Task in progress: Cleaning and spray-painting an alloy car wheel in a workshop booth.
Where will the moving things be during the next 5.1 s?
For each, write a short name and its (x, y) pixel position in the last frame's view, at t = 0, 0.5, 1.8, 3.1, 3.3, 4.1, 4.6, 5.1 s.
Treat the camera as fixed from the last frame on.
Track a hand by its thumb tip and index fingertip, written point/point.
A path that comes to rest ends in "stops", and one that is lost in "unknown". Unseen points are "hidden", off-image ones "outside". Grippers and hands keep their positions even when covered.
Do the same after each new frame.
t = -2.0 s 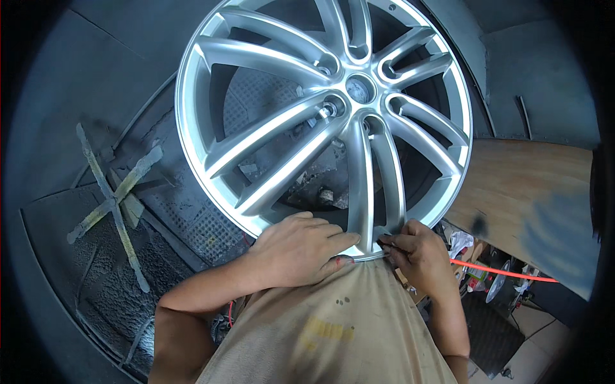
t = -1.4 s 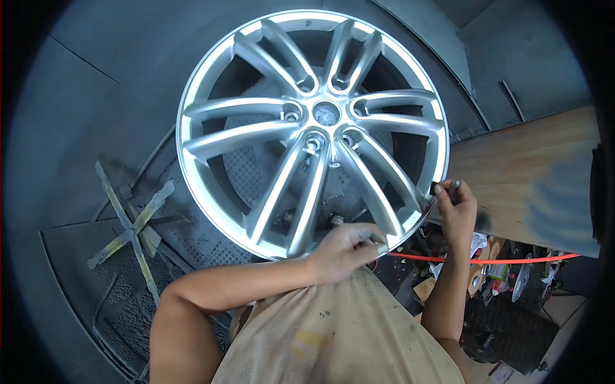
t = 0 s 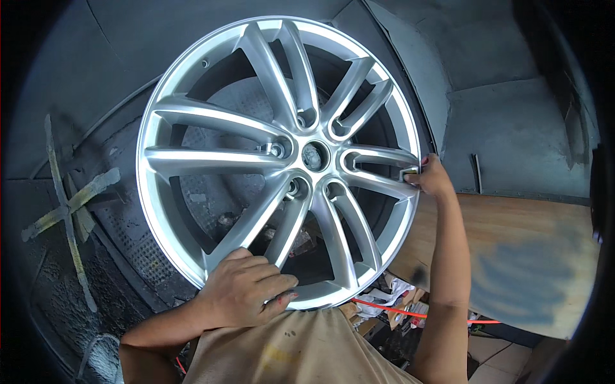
silver alloy wheel: (298, 158) (300, 159) (297, 159) (298, 158) (299, 157) (298, 153) (295, 146) (289, 147)
small dark sandpaper piece: (409, 173) (403, 172) (402, 167) (403, 167) (409, 172) (399, 165) (406, 157) (407, 285)
left hand: (289, 297)/(289, 286) (292, 296)/(292, 283) (294, 296)/(293, 281) (294, 293)/(293, 278) (292, 291)/(291, 276) (289, 283)/(291, 266) (282, 272)/(285, 257) (331, 256)/(323, 241)
right hand: (403, 178)/(422, 166) (405, 177)/(418, 165) (402, 171)/(417, 163) (399, 171)/(416, 163) (402, 178)/(410, 168) (394, 170)/(411, 163) (400, 160)/(407, 156) (409, 298)/(399, 295)

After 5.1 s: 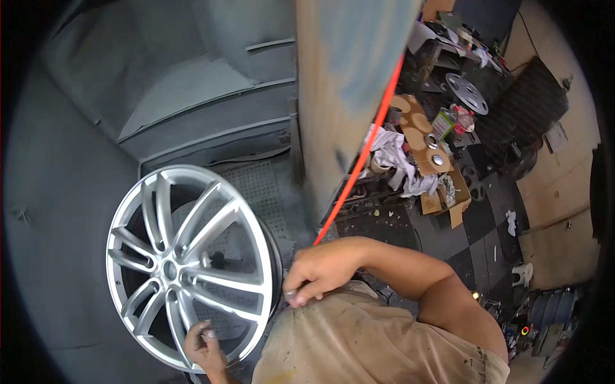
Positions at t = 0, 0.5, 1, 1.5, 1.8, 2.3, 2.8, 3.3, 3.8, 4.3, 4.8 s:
silver alloy wheel: (183, 269) (183, 269) (183, 269) (183, 269) (183, 269) (183, 269) (183, 269) (183, 269) (200, 275) stops
white cloth rag: (396, 160) (396, 160) (388, 142) (383, 150) (405, 145) (435, 165) (458, 203) (390, 208) (273, 253) (282, 259) (258, 218)
left hand: (211, 330)/(206, 324) (269, 294)/(267, 288) (316, 317)/(313, 314) (339, 304)/(335, 299) (345, 290)/(341, 284) (360, 266)/(358, 259) (424, 240)/(420, 231) (386, 278)/(362, 255) (291, 291)/(268, 273) (304, 286)/(281, 271) (303, 229)/(279, 218)
right hand: (301, 305)/(301, 304) (376, 169)/(372, 168) (382, 149)/(383, 147) (391, 147)/(398, 145) (422, 120)/(417, 125) (459, 152)/(451, 153) (469, 224)/(460, 234) (398, 177)/(376, 172) (245, 210)/(239, 196) (295, 257)/(289, 246) (268, 214)/(249, 210)

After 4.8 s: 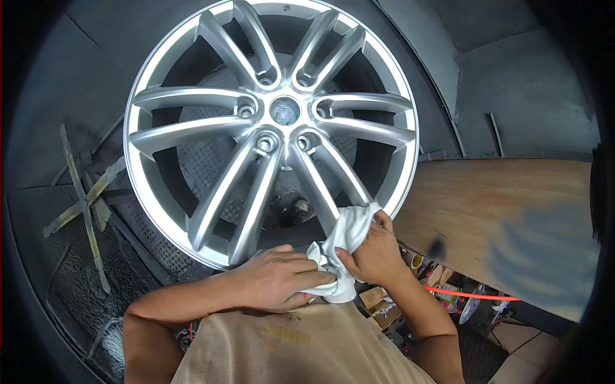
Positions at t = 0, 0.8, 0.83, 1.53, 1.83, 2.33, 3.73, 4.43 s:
silver alloy wheel: (279, 121) (276, 128) (276, 128) (278, 123) (282, 119) (296, 118) (306, 113) (312, 122)
white cloth rag: (342, 248) (355, 253) (356, 254) (352, 244) (365, 251) (355, 243) (327, 233) (343, 262)
left hand: (312, 296)/(334, 277) (326, 282)/(340, 257) (326, 281)/(340, 256) (330, 277)/(341, 251) (324, 281)/(339, 255) (317, 274)/(326, 247) (305, 283)/(314, 268) (301, 288)/(321, 271)
right hand: (337, 250)/(347, 224) (366, 259)/(361, 239) (374, 260)/(366, 240) (352, 262)/(368, 239) (363, 267)/(374, 245) (355, 256)/(373, 245) (303, 248)/(328, 225) (354, 285)/(359, 268)

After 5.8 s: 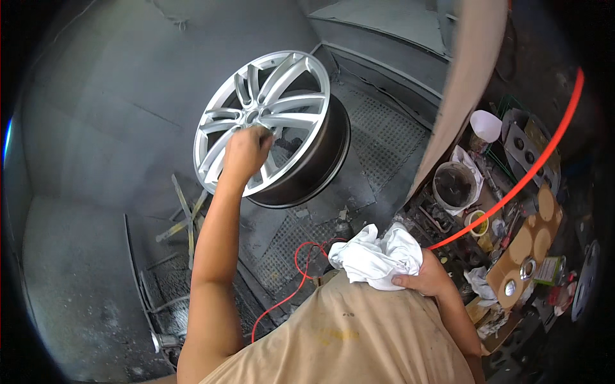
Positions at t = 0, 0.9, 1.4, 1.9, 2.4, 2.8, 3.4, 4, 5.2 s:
silver alloy wheel: (267, 125) (268, 126) (274, 125) (255, 139) (260, 132) (241, 139) (254, 132) (256, 134) (274, 127)
white cloth rag: (377, 257) (389, 256) (390, 256) (473, 276) (492, 232) (483, 219) stops
left hand: (272, 139)/(268, 136) (296, 109)/(295, 94) (290, 109)/(296, 94) (268, 151)/(266, 141) (276, 208)/(272, 199) (245, 209)/(224, 189) (270, 208)/(264, 191) (268, 219)/(267, 201) (289, 324)/(288, 323)
right hand: (392, 281)/(389, 255) (397, 280)/(398, 259) (395, 284)/(396, 254) (520, 250)/(529, 252) (505, 211)/(510, 219) (477, 230)/(496, 227) (411, 252)/(412, 252) (409, 243)/(411, 247) (385, 261)/(389, 256)

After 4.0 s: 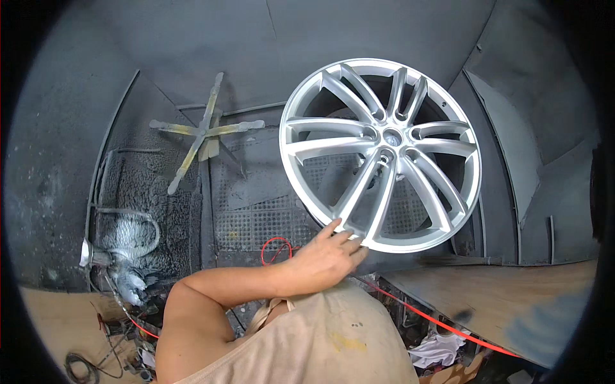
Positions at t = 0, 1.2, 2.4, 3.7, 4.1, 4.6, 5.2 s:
spray gun with paper-topped cup: (98, 258) (98, 258) (96, 259) (452, 295) (430, 280) (386, 190) (382, 153)
red spray gun air hose: (144, 329) (144, 329) (165, 351) (352, 346) (367, 296) (351, 187) hidden
left hand: (350, 264)/(363, 244) (259, 336)/(254, 331) (122, 294)/(118, 291) (346, 289)/(352, 260) (332, 234)/(346, 215) (292, 205)/(304, 193) (294, 168)/(295, 151)
right hand: (380, 317)/(378, 320) (351, 313)/(353, 310) (225, 343)/(235, 325) (419, 314)/(436, 283) (395, 310)/(395, 274) (369, 256)/(366, 244) (368, 231)/(365, 201)

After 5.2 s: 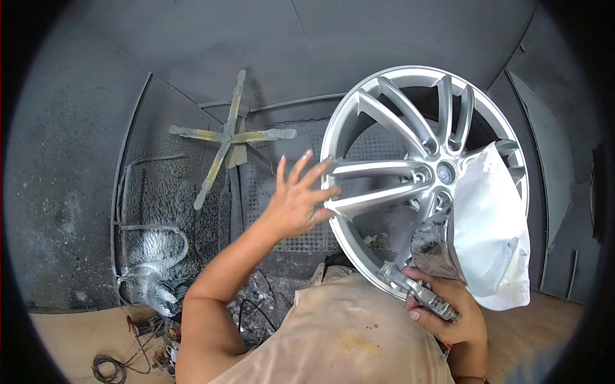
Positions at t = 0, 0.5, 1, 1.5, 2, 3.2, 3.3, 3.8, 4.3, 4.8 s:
silver alloy wheel: (432, 178) (422, 174) (422, 174) (422, 174) (422, 174) (421, 184) stops
spray gun with paper-topped cup: (444, 264) (482, 228) (395, 228) (390, 194) (393, 143) (398, 112) (397, 113) (388, 115) (386, 114) (381, 113)
red spray gun air hose: hidden hidden (370, 251) (367, 230) (358, 217) (381, 201) stops
left hand: (335, 214)/(335, 190) (340, 211)/(337, 210) (431, 307)/(439, 294) (439, 294)/(447, 274) (455, 247)/(452, 235) (377, 263)/(368, 253) (377, 262)/(368, 252) (377, 262)/(371, 252) stops
right hand: (409, 316)/(411, 276) (427, 309)/(425, 262) (402, 318)/(385, 260) (378, 283)/(386, 244) (398, 213)/(398, 183) (408, 173)/(405, 157) (407, 172)/(404, 157) (401, 183)/(396, 164) (403, 177)/(396, 159) (399, 182)/(392, 162)

